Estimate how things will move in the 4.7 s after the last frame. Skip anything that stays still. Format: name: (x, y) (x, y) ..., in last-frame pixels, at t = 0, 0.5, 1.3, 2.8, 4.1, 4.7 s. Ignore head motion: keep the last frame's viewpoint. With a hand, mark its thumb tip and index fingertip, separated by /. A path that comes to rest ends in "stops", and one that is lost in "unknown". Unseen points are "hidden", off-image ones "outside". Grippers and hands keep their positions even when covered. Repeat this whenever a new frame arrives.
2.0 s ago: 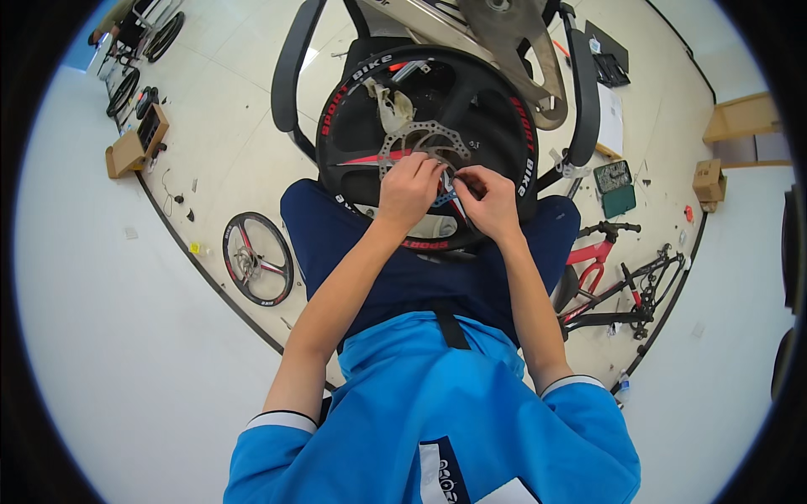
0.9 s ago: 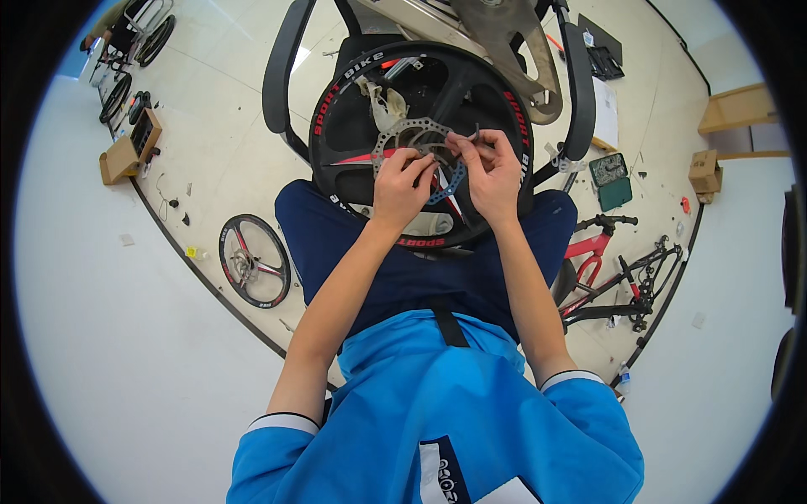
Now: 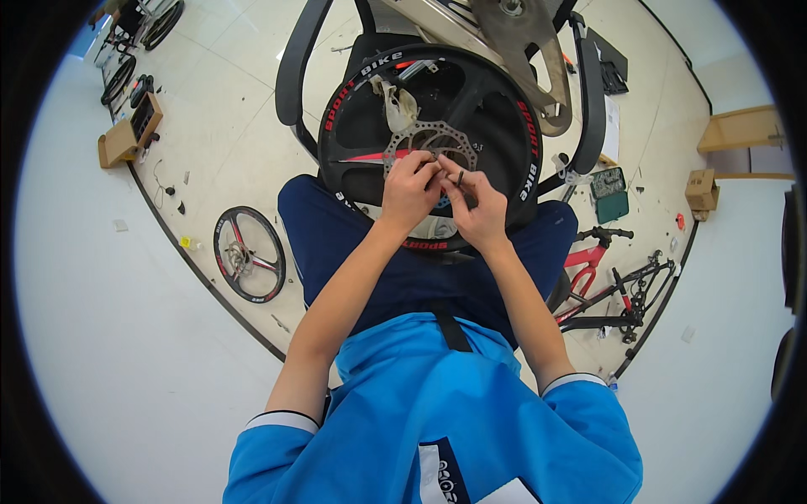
black L-shaped hex key: (453, 180) (449, 189) (454, 188) (450, 177) (434, 168) (430, 166)
right hand: (447, 182)/(452, 178) (443, 184)/(439, 167) (442, 183)/(442, 171) (442, 178)/(440, 156) (440, 176)/(439, 166) (436, 176)/(439, 171)

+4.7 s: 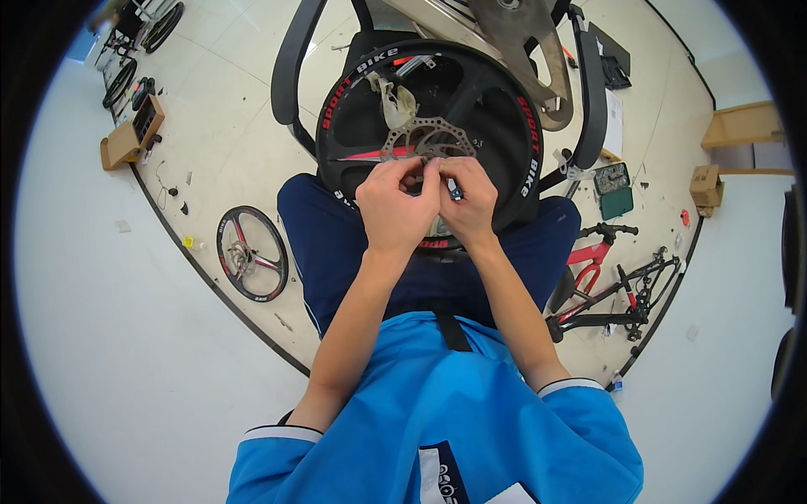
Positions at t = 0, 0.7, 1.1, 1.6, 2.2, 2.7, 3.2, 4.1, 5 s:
black L-shaped hex key: (427, 164) (440, 179) (455, 162) (455, 154) (470, 146) (470, 179) (459, 196) (383, 253) (395, 251)
left hand: (430, 165)/(421, 158) (440, 191)/(433, 174) (444, 170)/(445, 159) (443, 167)/(443, 160) (447, 166)/(443, 165) (442, 169)/(441, 166) (440, 178)/(443, 168) (404, 224)/(403, 220) (414, 222)/(409, 211)
right hand: (434, 173)/(437, 168) (449, 191)/(447, 177) (467, 172)/(463, 162) (468, 163)/(463, 155) (484, 146)/(492, 134) (479, 187)/(489, 185) (466, 205)/(472, 208) (478, 145)/(486, 143) (491, 162)/(495, 159)

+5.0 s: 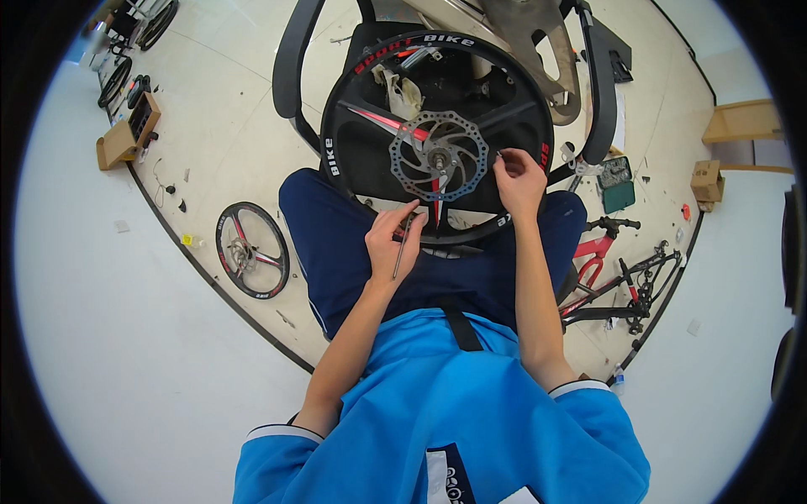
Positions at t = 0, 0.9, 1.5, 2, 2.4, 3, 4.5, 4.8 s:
black L-shaped hex key: (402, 247) (411, 218) (433, 160) (462, 174) (422, 161) (426, 166) (442, 160) (440, 150)
small rotor bolt: (499, 155) (446, 150) (446, 148) (445, 149) (446, 150) (445, 150) hidden hidden
left hand: (420, 217)/(416, 206) (433, 184)/(426, 172) (445, 158)/(437, 148) (433, 148)/(430, 143) (403, 172)/(395, 167) (412, 176)/(405, 176) (444, 171)/(445, 164) (428, 152)/(433, 146)
right hand: (498, 156)/(502, 152) (449, 156)/(454, 148) (451, 156)/(454, 146) (448, 157)/(455, 150) (447, 157)/(454, 152) (445, 155)/(452, 147) (450, 159)/(450, 151) (456, 157)/(457, 150)

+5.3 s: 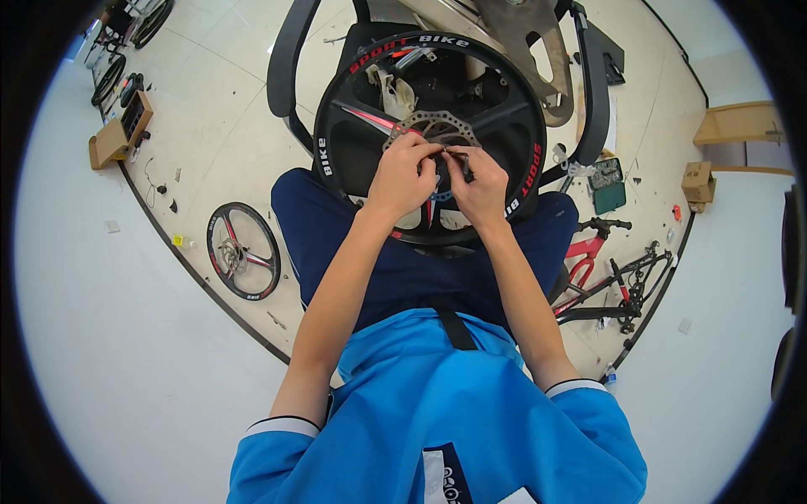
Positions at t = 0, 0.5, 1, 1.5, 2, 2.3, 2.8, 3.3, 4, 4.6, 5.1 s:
black L-shaped hex key: (451, 152) (456, 165) (464, 173) (479, 161) (478, 160) (467, 156) (469, 156) (458, 157) (444, 142) stops

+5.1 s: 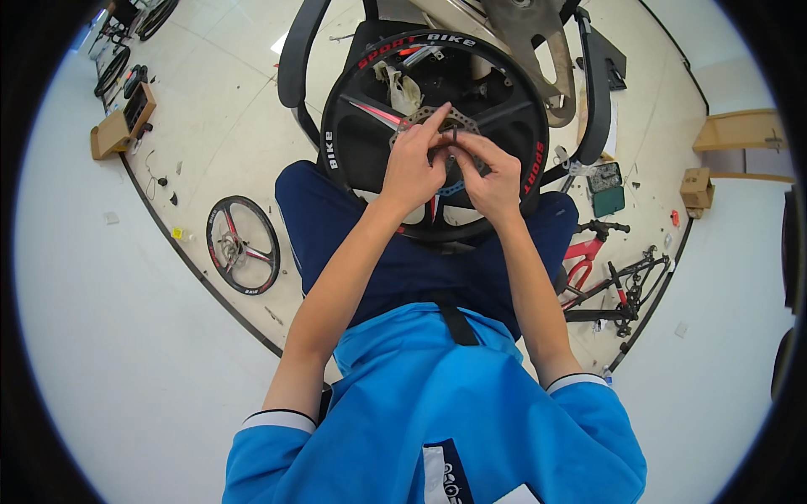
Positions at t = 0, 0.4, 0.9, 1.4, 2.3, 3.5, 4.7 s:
black L-shaped hex key: (453, 137) (454, 136) (461, 139) (453, 149) (463, 145) (460, 132) (473, 173)
left hand: (442, 148)/(454, 134) (447, 150)/(453, 138) (448, 151)/(455, 140) (447, 155)/(452, 146) (450, 153)/(448, 142) (449, 148)/(446, 148) (449, 173)/(453, 156)
right hand: (452, 151)/(453, 135) (454, 148)/(456, 134) (458, 152)/(467, 136) (449, 154)/(463, 158) (467, 151)/(471, 144) (474, 123)/(480, 98) (482, 180)/(489, 187)

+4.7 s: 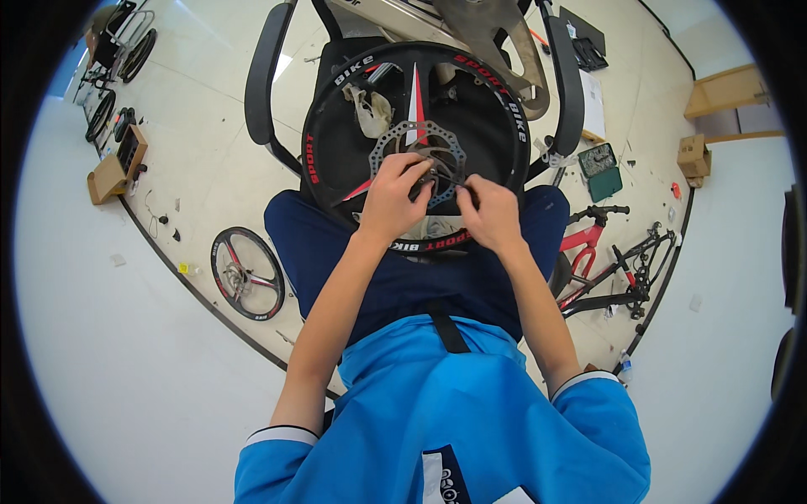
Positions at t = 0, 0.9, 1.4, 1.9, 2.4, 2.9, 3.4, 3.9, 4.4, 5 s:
black L-shaped hex key: (451, 180) (461, 128) (492, 148) (467, 170) (476, 170) (474, 168) (471, 167) (472, 173) (468, 161) (456, 169)
small rotor bolt: hidden hidden hidden (447, 189) (425, 161) stops
left hand: (426, 184)/(427, 166) (398, 187)/(390, 175) (432, 203)/(428, 191) (441, 196)/(441, 182) (426, 168)/(423, 161) (426, 169)/(423, 162) (426, 170)/(423, 160) (425, 171)/(426, 157) stops
right hand: (461, 186)/(469, 191) (451, 147)/(459, 145) (470, 167)/(469, 169) (454, 187)/(450, 191) (465, 186)/(461, 195) (464, 184)/(460, 194) (460, 183)/(456, 193) (466, 185)/(458, 198) (461, 160)/(447, 165) (439, 170)/(436, 161)

